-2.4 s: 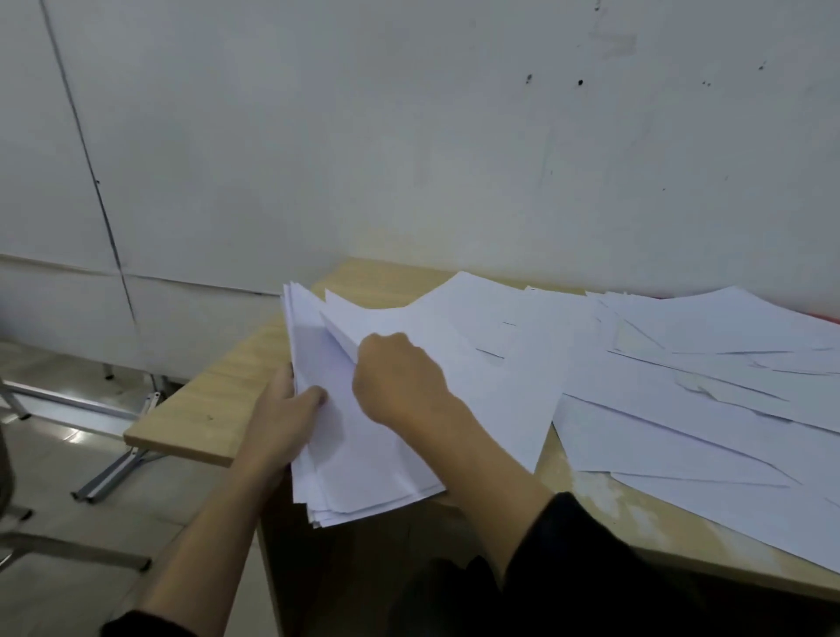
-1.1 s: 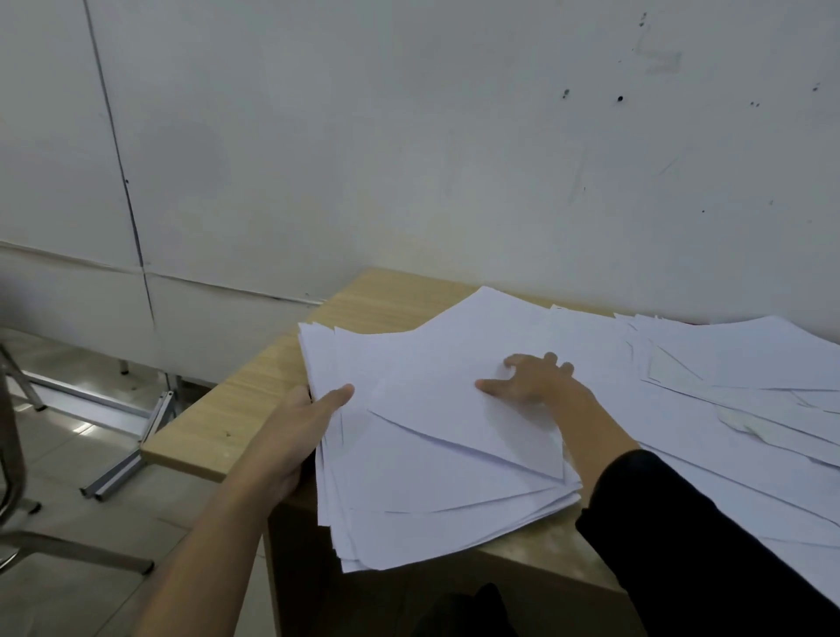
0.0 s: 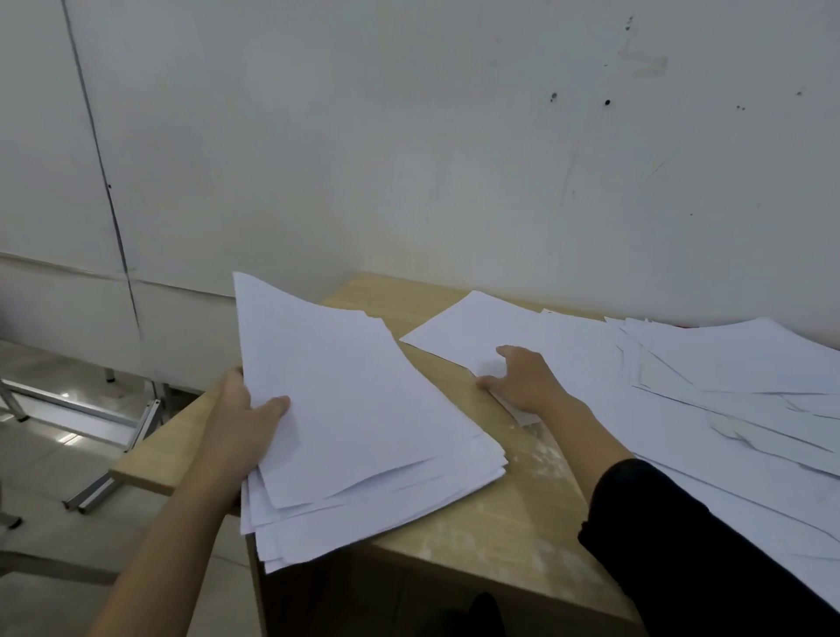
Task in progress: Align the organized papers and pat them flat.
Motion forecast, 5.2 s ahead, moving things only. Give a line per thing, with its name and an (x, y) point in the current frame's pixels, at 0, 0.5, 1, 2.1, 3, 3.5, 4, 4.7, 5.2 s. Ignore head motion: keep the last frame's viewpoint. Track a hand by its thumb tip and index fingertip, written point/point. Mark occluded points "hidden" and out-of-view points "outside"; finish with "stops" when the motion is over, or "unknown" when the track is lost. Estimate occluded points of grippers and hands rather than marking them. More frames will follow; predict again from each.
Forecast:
stack of white papers: (361, 427) (353, 414) (355, 415) (359, 374) (381, 377) (380, 387) (366, 396) stops
white paper sheet: (475, 335) (468, 325) (463, 322) (530, 369) (533, 370) (533, 370) (533, 370) (536, 346) (531, 341)
white paper sheet: hidden hidden hidden (592, 345) (586, 371) (573, 286) (486, 324) hidden hidden
left hand: (283, 393)/(265, 370) (279, 389)/(261, 374) (281, 391)/(261, 373) (307, 355)/(270, 331) (328, 362)/(293, 348) (322, 369)/(289, 352) (305, 374)/(274, 358) stops
right hand: (475, 377)/(499, 350) (464, 346)/(465, 356) (447, 346)/(452, 354) (533, 409)/(540, 357) (610, 428)/(590, 402) (623, 321)/(604, 317) (557, 349)/(515, 335) (496, 402)/(519, 388) (507, 387)/(511, 364)

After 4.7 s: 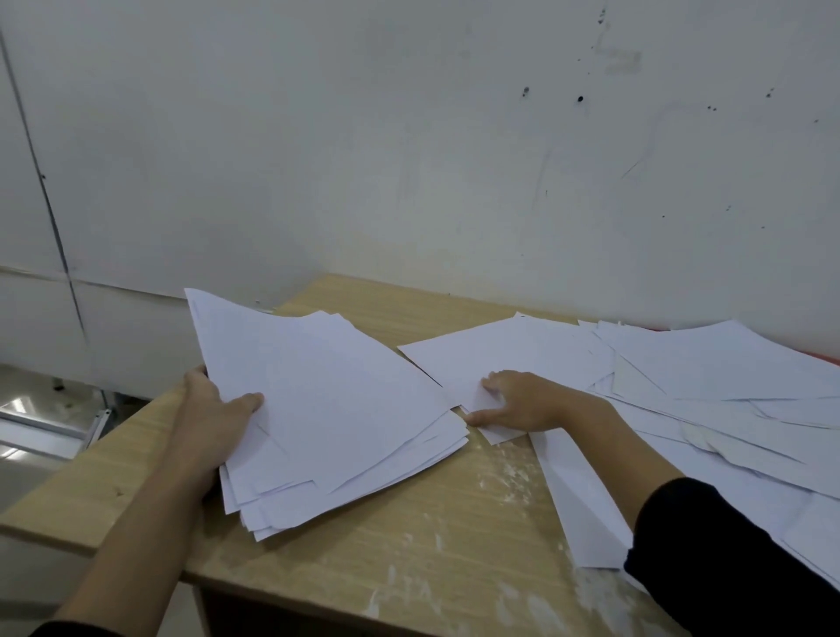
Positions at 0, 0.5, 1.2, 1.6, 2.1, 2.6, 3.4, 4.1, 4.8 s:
stack of white papers: (325, 414) (325, 414) (337, 413) (344, 430) (348, 398) (408, 245) (403, 279) (617, 336) outside
white paper sheet: (499, 365) (494, 357) (428, 262) (298, 368) (334, 385) hidden hidden hidden hidden
left hand: (255, 389)/(216, 372) (255, 389)/(216, 370) (285, 403)/(246, 375) (228, 344)/(272, 354) (290, 383)/(263, 348) (335, 280)/(310, 232) (313, 280)/(314, 290) (530, 325)/(534, 292) (716, 405)/(693, 376)
right hand: (462, 417)/(488, 400) (474, 399)/(479, 374) (481, 274)/(486, 285) (397, 404)/(357, 394) (409, 373)/(424, 375) (465, 275)/(527, 210) (489, 261)/(502, 239) (681, 387)/(655, 378) outside

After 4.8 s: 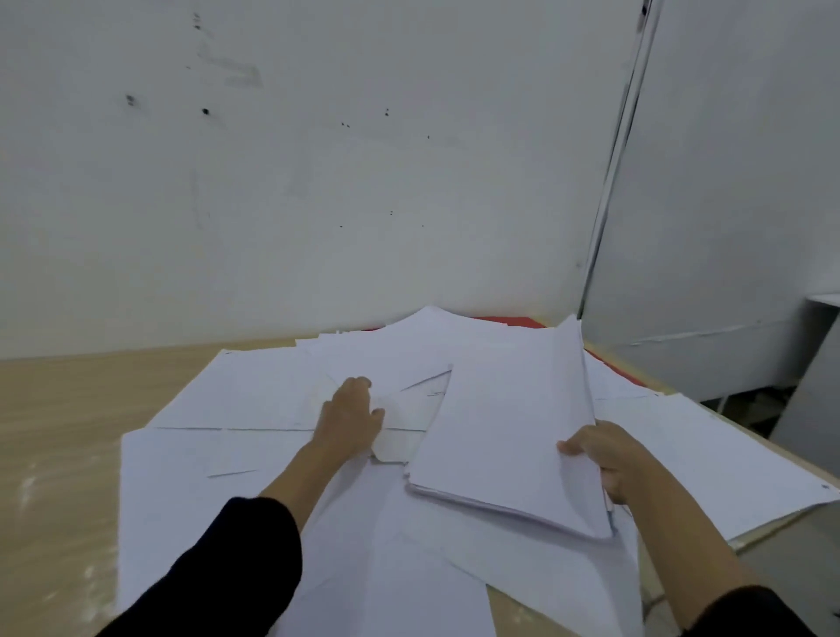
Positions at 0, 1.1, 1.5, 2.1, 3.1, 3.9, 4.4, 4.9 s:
stack of white papers: (512, 427) (517, 426) (509, 424) (475, 438) (478, 445) (443, 488) (438, 446) (437, 375)
white paper sheet: (400, 368) (462, 359) (515, 412) hidden hidden hidden hidden hidden
yellowed paper sheet: hidden hidden (360, 384) (360, 384) (356, 372) (412, 400) (441, 440) hidden
left hand: (380, 404)/(366, 380) (439, 359)/(435, 361) (571, 451)/(555, 461) (352, 419)/(300, 398) (292, 373)/(287, 380) (326, 411)/(301, 416) (342, 445)/(312, 462) (375, 367)/(365, 345)
right hand: (559, 452)/(561, 437) (563, 452)/(559, 445) (555, 410)/(546, 422) (519, 459)/(522, 441) (522, 472)/(526, 457) (503, 392)/(494, 405) (476, 435)/(480, 445) (482, 403)/(497, 362)

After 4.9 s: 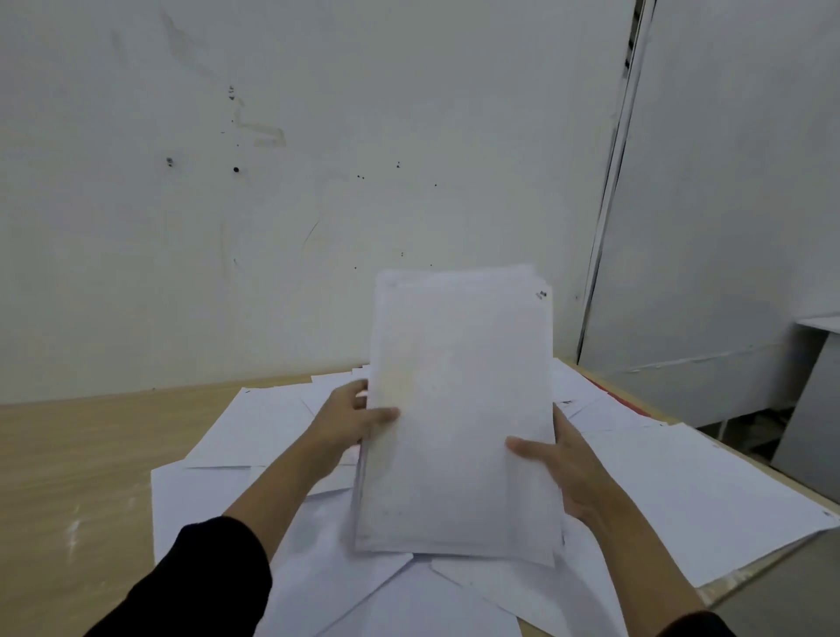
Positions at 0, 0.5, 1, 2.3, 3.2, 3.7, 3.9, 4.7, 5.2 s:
stack of white papers: (459, 414) (460, 385) (452, 401) (454, 468) (461, 505) (449, 487) stops
white paper sheet: (256, 427) (256, 427) (256, 427) (288, 408) (385, 370) (447, 488) hidden hidden hidden
white paper sheet: hidden hidden hidden (291, 463) (291, 463) (291, 463) (291, 463) (305, 426) (305, 428)
left hand: (401, 408)/(390, 386) (398, 419)/(387, 385) (351, 410)/(347, 419) (268, 404)/(259, 400) (331, 321)/(328, 323) (389, 419)/(372, 415) (341, 421)/(316, 428) (247, 434)/(257, 434) (278, 437)/(260, 427)
right hand: (503, 440)/(514, 401) (498, 399)/(514, 375) (484, 433)/(494, 420) (483, 489)/(496, 485) (496, 446)/(486, 467) (485, 482)/(485, 479) stops

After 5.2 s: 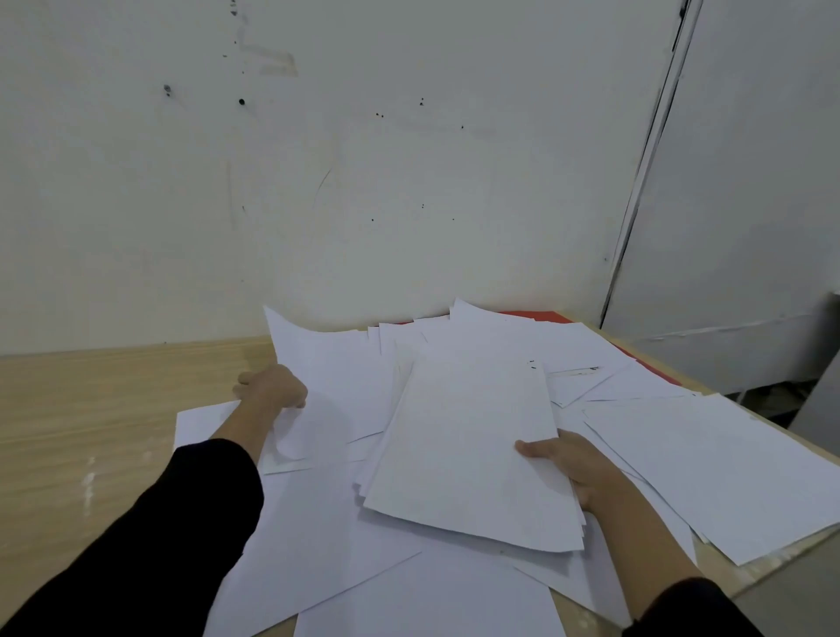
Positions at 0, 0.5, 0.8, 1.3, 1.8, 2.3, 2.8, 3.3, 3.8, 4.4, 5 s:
stack of white papers: (472, 449) (475, 448) (472, 446) (475, 444) (473, 441) (458, 458) (461, 504) (453, 460) (349, 419) (201, 494) (206, 503)
white paper sheet: (328, 387) (302, 280) (393, 302) (490, 445) hidden hidden hidden hidden hidden hidden hidden
white paper sheet: (302, 525) (302, 525) (302, 525) (302, 525) (263, 547) (192, 498) (418, 403) (455, 455) hidden hidden hidden
white paper sheet: hidden hidden hidden hidden hidden hidden hidden hidden (618, 526) (618, 526) (513, 454)
left hand: (295, 394)/(276, 384) (255, 300)/(253, 245) (352, 322)/(338, 287) (432, 431)/(395, 394) (277, 462)/(185, 432) (240, 344)/(220, 336) (387, 297)/(359, 279) (396, 409)/(360, 391) (297, 410)/(294, 373) (147, 499)/(126, 466) (138, 495)/(123, 467)
right hand: (513, 451)/(513, 444) (513, 451)/(512, 445) (540, 395)/(523, 425) (514, 452)/(517, 445) (515, 448)/(520, 431) (503, 462)/(505, 450) (542, 393)/(507, 429) (505, 464)/(503, 442) (436, 399)/(424, 401) (450, 517)/(476, 468) (467, 375)/(463, 368)

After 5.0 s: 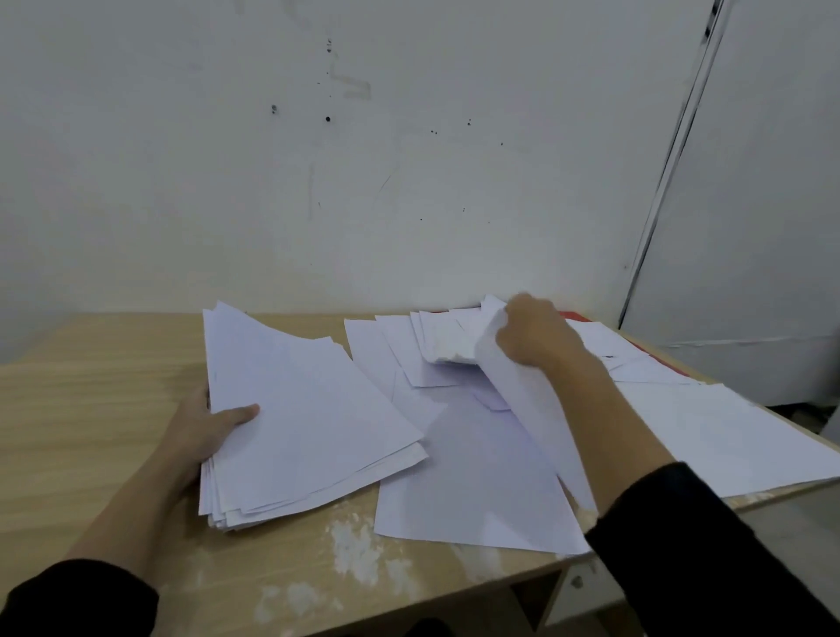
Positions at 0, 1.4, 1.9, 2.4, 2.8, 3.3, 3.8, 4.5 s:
white paper sheet: (538, 401) (325, 402) (318, 396) hidden hidden hidden hidden hidden
off-white stained paper sheet: (450, 339) (450, 339) (437, 336) (300, 341) (297, 378) (293, 389) hidden hidden
white paper sheet: hidden (391, 339) (391, 339) (391, 339) (391, 339) (391, 339) (389, 338) (360, 322)
left hand: (257, 405)/(241, 388) (250, 379)/(250, 377) (263, 393)/(257, 390) (220, 346)/(249, 371) (258, 402)/(255, 395) (261, 397)/(251, 388) (261, 398)/(249, 389) (252, 374)/(249, 385)
right hand: (509, 326)/(505, 323) (424, 402)/(451, 368) (481, 374)/(461, 365) (324, 389)/(308, 390) (364, 386)/(386, 359) (419, 376)/(443, 360) (441, 373)/(441, 378) (380, 327)/(380, 323)

